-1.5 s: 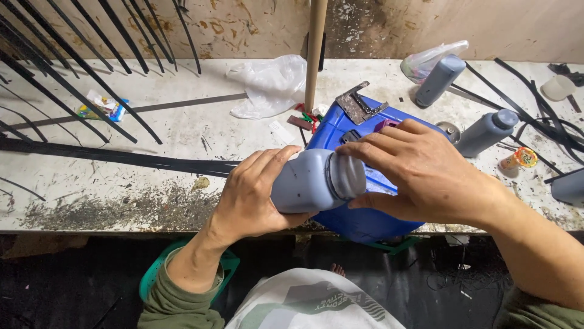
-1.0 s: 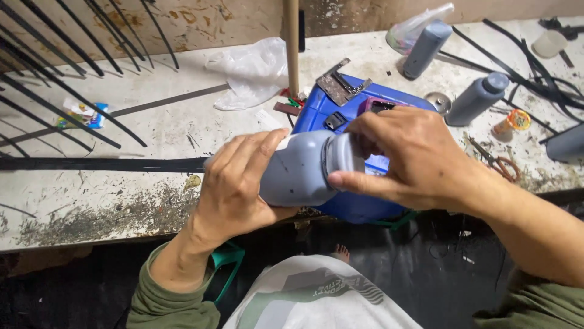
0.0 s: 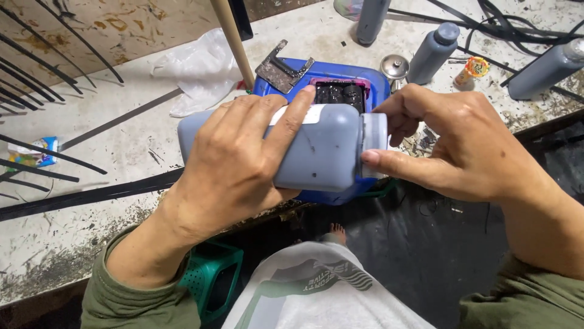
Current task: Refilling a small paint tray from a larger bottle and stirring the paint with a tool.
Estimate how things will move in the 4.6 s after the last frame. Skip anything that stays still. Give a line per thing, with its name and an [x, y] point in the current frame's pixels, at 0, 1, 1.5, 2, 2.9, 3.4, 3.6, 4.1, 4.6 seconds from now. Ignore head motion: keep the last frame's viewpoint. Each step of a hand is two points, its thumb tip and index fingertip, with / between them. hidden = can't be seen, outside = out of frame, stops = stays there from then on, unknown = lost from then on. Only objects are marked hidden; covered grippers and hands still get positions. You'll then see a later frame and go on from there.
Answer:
grey-blue paint bottle with white label: [285, 146] [447, 12] outside [449, 57] [458, 99] [425, 115] [411, 122] [406, 124] [423, 115]
left hand: [299, 171]/[304, 88] [475, 2]/outside [415, 177]/[398, 179] [418, 179]/[407, 184] [411, 179]/[403, 181] [407, 182]/[400, 184] [416, 188]/[406, 190] [398, 181]/[390, 169] [394, 192]/[386, 180]
right hand: [370, 161]/[381, 122] [435, 91]/outside [448, 46]/outside [443, 85]/[488, 54] [445, 116]/[478, 108] [427, 136]/[447, 112] [420, 143]/[430, 115] [417, 146]/[427, 117] [419, 139]/[442, 116]

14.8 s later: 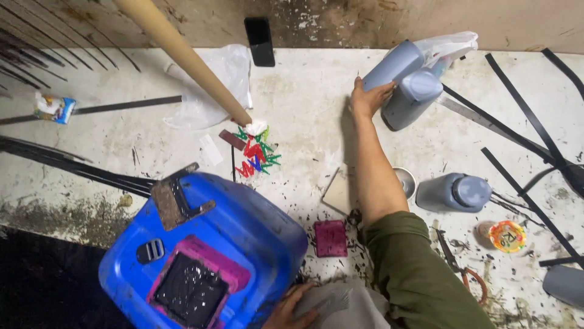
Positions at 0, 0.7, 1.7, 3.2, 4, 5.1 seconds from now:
grey-blue paint bottle with white label: [392, 68] [371, 83] stops
grey-blue paint bottle with black streak: [452, 193] [452, 193] [452, 193] [447, 186] outside outside
right hand: [359, 78]/[397, 83] [312, 209]/[326, 192] [219, 323]/[254, 266] [436, 181]/[489, 176] outside outside

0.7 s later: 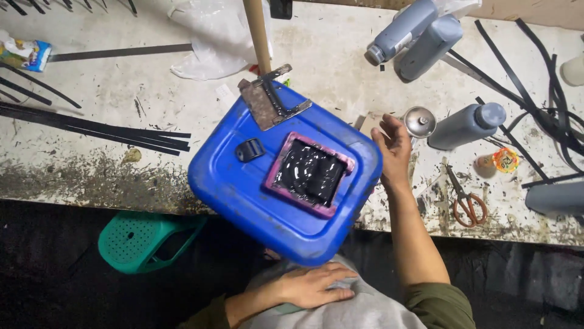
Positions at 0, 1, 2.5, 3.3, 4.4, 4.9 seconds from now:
grey-blue paint bottle with black streak: [465, 126] [465, 126] [465, 121] [463, 275] outside [350, 327]
left hand: [350, 294]/[356, 275] [269, 206]/[290, 119] unknown
right hand: [375, 130]/[384, 116] [319, 223]/[376, 147] [454, 119]/[503, 107] [461, 288]/[545, 298] outside outside

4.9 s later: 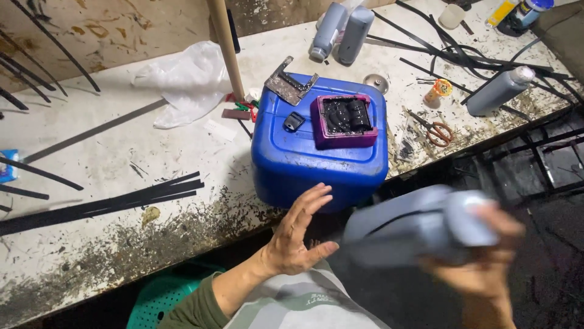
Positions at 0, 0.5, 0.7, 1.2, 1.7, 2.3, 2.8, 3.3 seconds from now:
grey-blue paint bottle with black streak: [418, 228] [387, 233] [402, 225] [403, 202] [360, 203] [315, 185] [308, 183] [309, 185]
thin black stirring stick: hidden hidden hidden [381, 145] [378, 131] [373, 97] [354, 100] hidden
left hand: [335, 245]/[328, 199] [364, 268]/[355, 194] [379, 263]/[374, 198] [394, 237]/[376, 191] [356, 228]/[332, 187] [323, 229]/[303, 172] [315, 228]/[302, 171] [316, 229]/[301, 171]
right hand: [519, 251]/[524, 210] [390, 270]/[412, 221] [398, 269]/[404, 223] [385, 150]/[386, 143] [382, 147]/[383, 145] [401, 95]/[388, 85] [372, 104]/[356, 93] [372, 114]/[358, 104]

